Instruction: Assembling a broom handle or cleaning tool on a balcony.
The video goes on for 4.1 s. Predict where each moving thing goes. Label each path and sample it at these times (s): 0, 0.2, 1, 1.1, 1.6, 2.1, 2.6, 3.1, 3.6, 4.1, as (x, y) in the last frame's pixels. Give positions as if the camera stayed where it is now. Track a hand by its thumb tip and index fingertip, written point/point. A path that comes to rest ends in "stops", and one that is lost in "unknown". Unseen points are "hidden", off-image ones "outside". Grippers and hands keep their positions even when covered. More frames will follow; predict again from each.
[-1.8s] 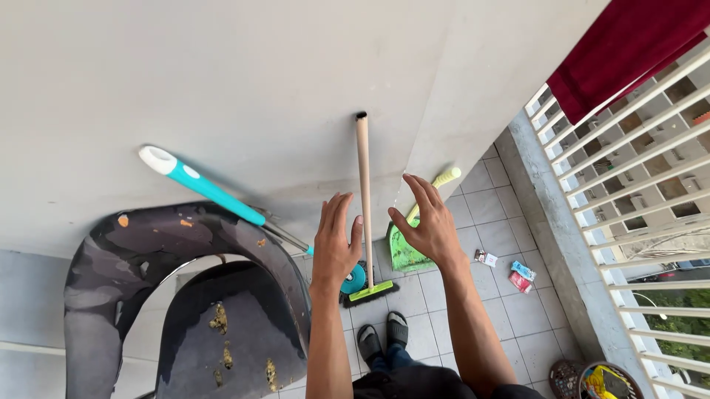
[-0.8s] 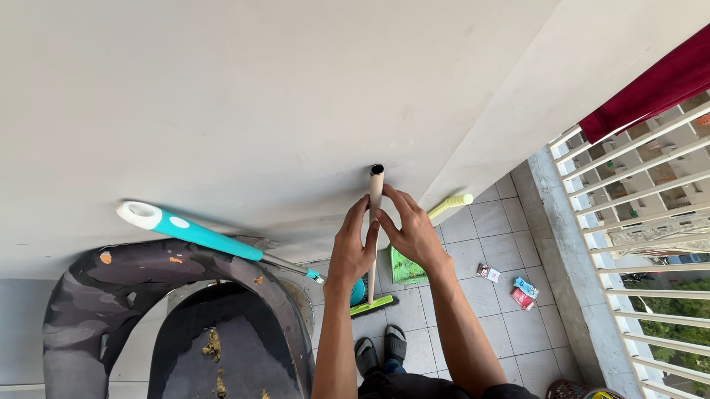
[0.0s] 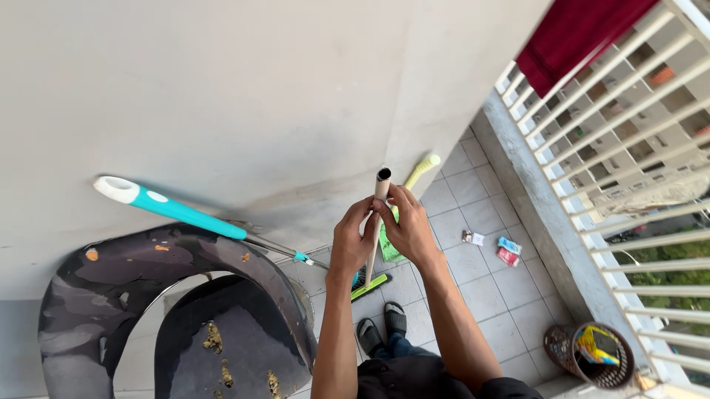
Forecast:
broom with beige handle and green head: (373, 242) (387, 255) (473, 286) (488, 293) (560, 316) (613, 324) (626, 324) (608, 321) (647, 328) (675, 349)
left hand: (376, 214)/(375, 197) (404, 233)/(404, 219) (545, 290)/(550, 272) (571, 300)/(578, 282) (678, 348)/(688, 329) outside outside outside outside outside
right hand: (375, 201)/(380, 190) (406, 222)/(406, 212) (555, 281)/(558, 268) (581, 289)/(584, 277) (690, 340)/(700, 322) outside outside outside outside outside

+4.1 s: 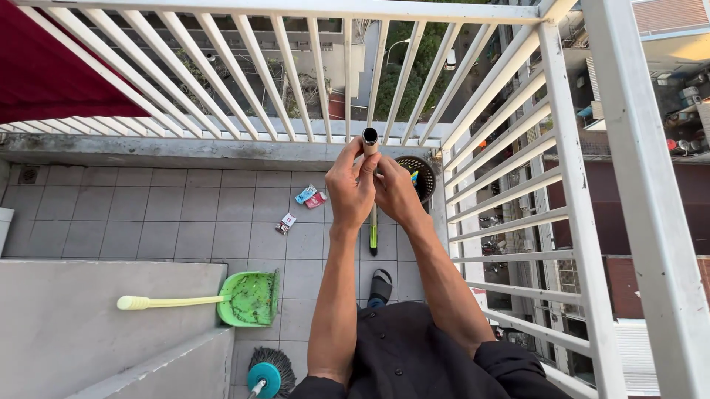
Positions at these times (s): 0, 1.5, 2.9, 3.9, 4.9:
broom with beige handle and green head: (373, 206) (333, 124) (275, 117) (292, 136) (281, 151)
left hand: (376, 153)/(367, 137) (325, 69)/(327, 58) (241, 65)/(239, 59) (249, 92)/(235, 85) (246, 131)/(234, 124)
right hand: (368, 172)/(368, 159) (330, 117)/(332, 110) (264, 115)/(266, 107) (274, 139)/(266, 132) (265, 157)/(256, 151)

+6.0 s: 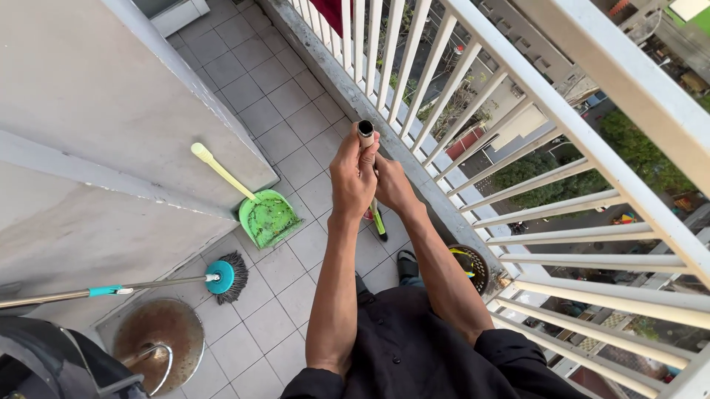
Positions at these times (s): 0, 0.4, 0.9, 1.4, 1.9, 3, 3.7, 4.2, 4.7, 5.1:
broom with beige handle and green head: (373, 193) (385, 192) (399, 171) (393, 176) (379, 192) (387, 195) (399, 166) (383, 168) (355, 191) (340, 215)
small red packet: (367, 215) (375, 215) (383, 216) (383, 216) (383, 216) (377, 222) (369, 226) stops
left hand: (372, 141)/(370, 126) (391, 133)/(389, 119) (395, 132)/(382, 112) (384, 142)/(374, 126) (367, 148)/(356, 131) (385, 136)/(373, 117) (387, 135)/(371, 120) (368, 138)/(353, 125) (335, 155)/(319, 141) (316, 180)/(298, 168)
right hand: (364, 171)/(364, 161) (375, 168)/(374, 156) (382, 162)/(380, 149) (375, 161)/(377, 157) (362, 174)/(358, 165) (369, 174)/(361, 157) (383, 160)/(377, 150) (366, 159)/(364, 153) (335, 176)/(329, 169) (324, 198)/(317, 192)

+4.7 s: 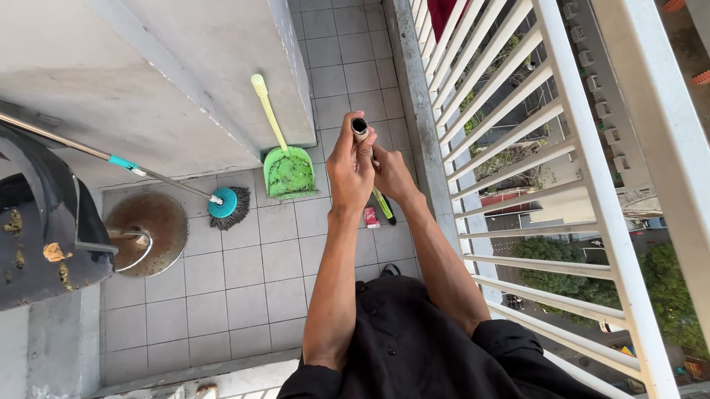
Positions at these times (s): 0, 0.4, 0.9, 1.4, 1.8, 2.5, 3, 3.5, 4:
broom with beige handle and green head: (374, 180) (349, 194) (332, 205) (344, 214) (366, 219) (395, 219) (357, 219) (320, 226) (297, 232)
small red packet: (371, 218) (371, 218) (371, 218) (352, 237) (351, 242) (351, 242) (351, 242) (351, 242) (331, 245)
small blue packet: hidden hidden hidden hidden hidden (334, 227) (334, 227) (334, 227) (315, 234)
left hand: (371, 135)/(362, 115) (341, 148)/(331, 130) (319, 167)/(307, 147) (338, 169)/(327, 147) (363, 176)/(354, 152) (387, 197)/(379, 177) (345, 194)/(337, 173) (308, 193)/(299, 171) (282, 194)/(274, 171)
right hand: (363, 158)/(362, 149) (344, 173)/(341, 164) (326, 186)/(325, 178) (341, 191)/(337, 183) (357, 199)/(357, 183) (383, 207)/(386, 200) (349, 206)/(355, 202) (321, 210)/(323, 202) (301, 210)/(302, 202)

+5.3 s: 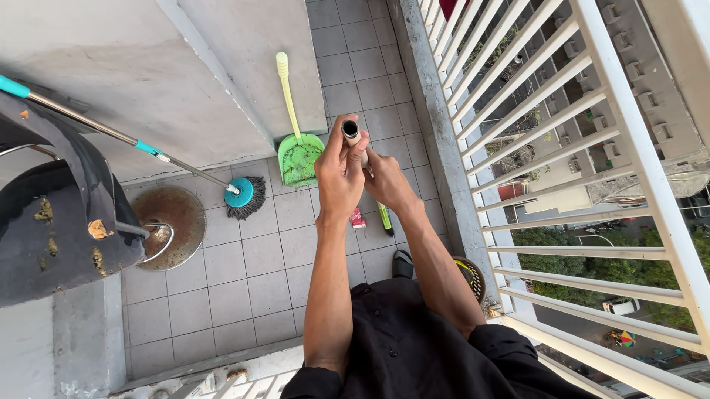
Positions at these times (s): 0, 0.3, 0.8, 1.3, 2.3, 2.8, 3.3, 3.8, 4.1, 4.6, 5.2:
broom with beige handle and green head: (368, 177) (362, 178) (337, 182) (310, 198) (319, 211) (328, 213) (350, 201) (355, 194) (332, 187) (293, 194) (261, 201)
small red packet: (357, 218) (357, 218) (357, 218) (357, 218) (332, 233) stops
left hand: (363, 139)/(355, 118) (356, 143)/(348, 125) (324, 146)/(316, 128) (293, 160)/(286, 141) (313, 161)/(302, 135) (328, 161)/(321, 138) (341, 160)/(331, 139) (341, 161)/(331, 142) (316, 153)/(306, 135) (281, 149)/(273, 125) (246, 150)/(238, 127)
right hand: (360, 171)/(360, 160) (357, 171)/(356, 160) (332, 173)/(335, 167) (309, 184)/(310, 177) (319, 187)/(312, 175) (329, 188)/(326, 177) (348, 186)/(345, 175) (343, 182)/(348, 175) (325, 177)/(330, 171) (296, 175)/(297, 164) (270, 176)/(271, 168)

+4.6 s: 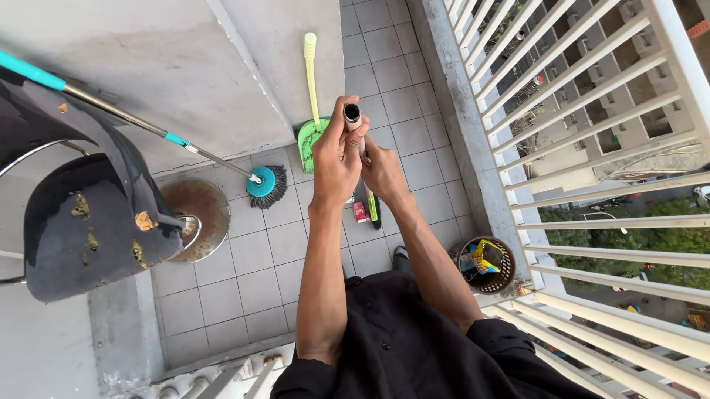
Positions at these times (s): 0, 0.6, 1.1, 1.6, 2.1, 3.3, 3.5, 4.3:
broom with beige handle and green head: (364, 173) (333, 181) (338, 189) (355, 183) (370, 176) (344, 186) stops
small red packet: (361, 212) (361, 212) (332, 220) (345, 222) (345, 222) (345, 222) (339, 221) (337, 226)
left hand: (365, 124)/(356, 99) (333, 126)/(326, 102) (338, 135)/(332, 109) (348, 140)/(341, 115) (355, 145)/(348, 124) (342, 135)/(333, 109) (346, 134)/(337, 108) (352, 134)/(347, 109)
right hand: (357, 155)/(357, 143) (331, 157)/(332, 149) (340, 160)/(337, 153) (349, 165)/(348, 157) (358, 167)/(358, 152) (339, 163)/(337, 156) (342, 165)/(337, 156) (346, 163)/(340, 155)

